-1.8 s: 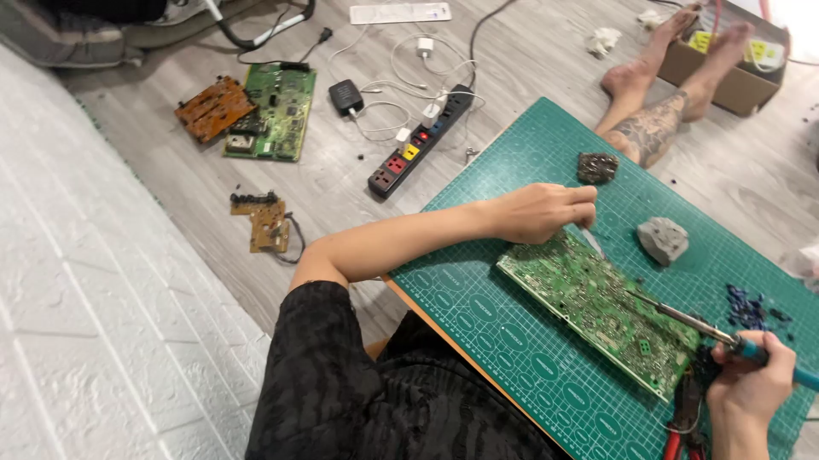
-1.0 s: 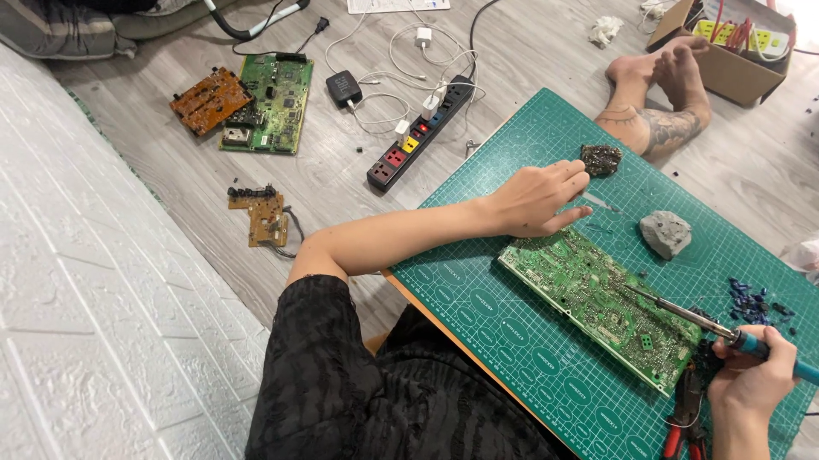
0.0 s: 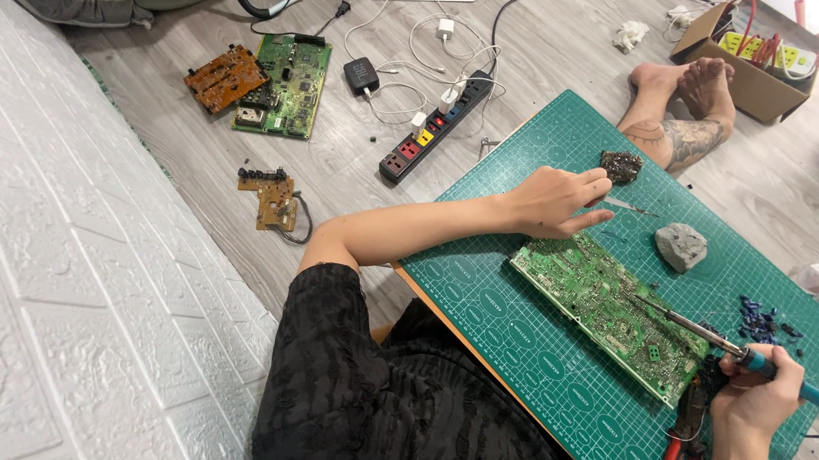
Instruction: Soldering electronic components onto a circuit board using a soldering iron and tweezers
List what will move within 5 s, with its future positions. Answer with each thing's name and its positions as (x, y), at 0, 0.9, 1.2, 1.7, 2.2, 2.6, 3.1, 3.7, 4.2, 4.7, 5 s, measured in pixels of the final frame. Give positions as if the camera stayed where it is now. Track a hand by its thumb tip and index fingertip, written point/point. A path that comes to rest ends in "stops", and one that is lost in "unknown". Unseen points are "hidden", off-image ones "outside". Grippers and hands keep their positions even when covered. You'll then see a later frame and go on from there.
metal tweezers: (618, 203) (614, 206) (612, 204) (612, 209) (608, 214) (607, 229) (610, 245) (602, 239) (598, 243) stops
left hand: (609, 214)/(598, 192) (608, 214)/(588, 205) (607, 215)/(586, 205) (607, 217)/(586, 209) (607, 219)/(583, 212) (606, 227)/(591, 219) (607, 242)/(592, 230) (599, 247)/(582, 234) (594, 248)/(578, 235) stops
right hand: (785, 354)/(757, 356) (780, 348)/(751, 351) (777, 347)/(752, 351) (775, 348)/(749, 352) (771, 350)/(749, 352) (773, 351)/(755, 358) (780, 350)/(738, 353) (789, 347)/(745, 351) (777, 347)/(734, 351) (792, 349)/(745, 368) (783, 349)/(743, 367)

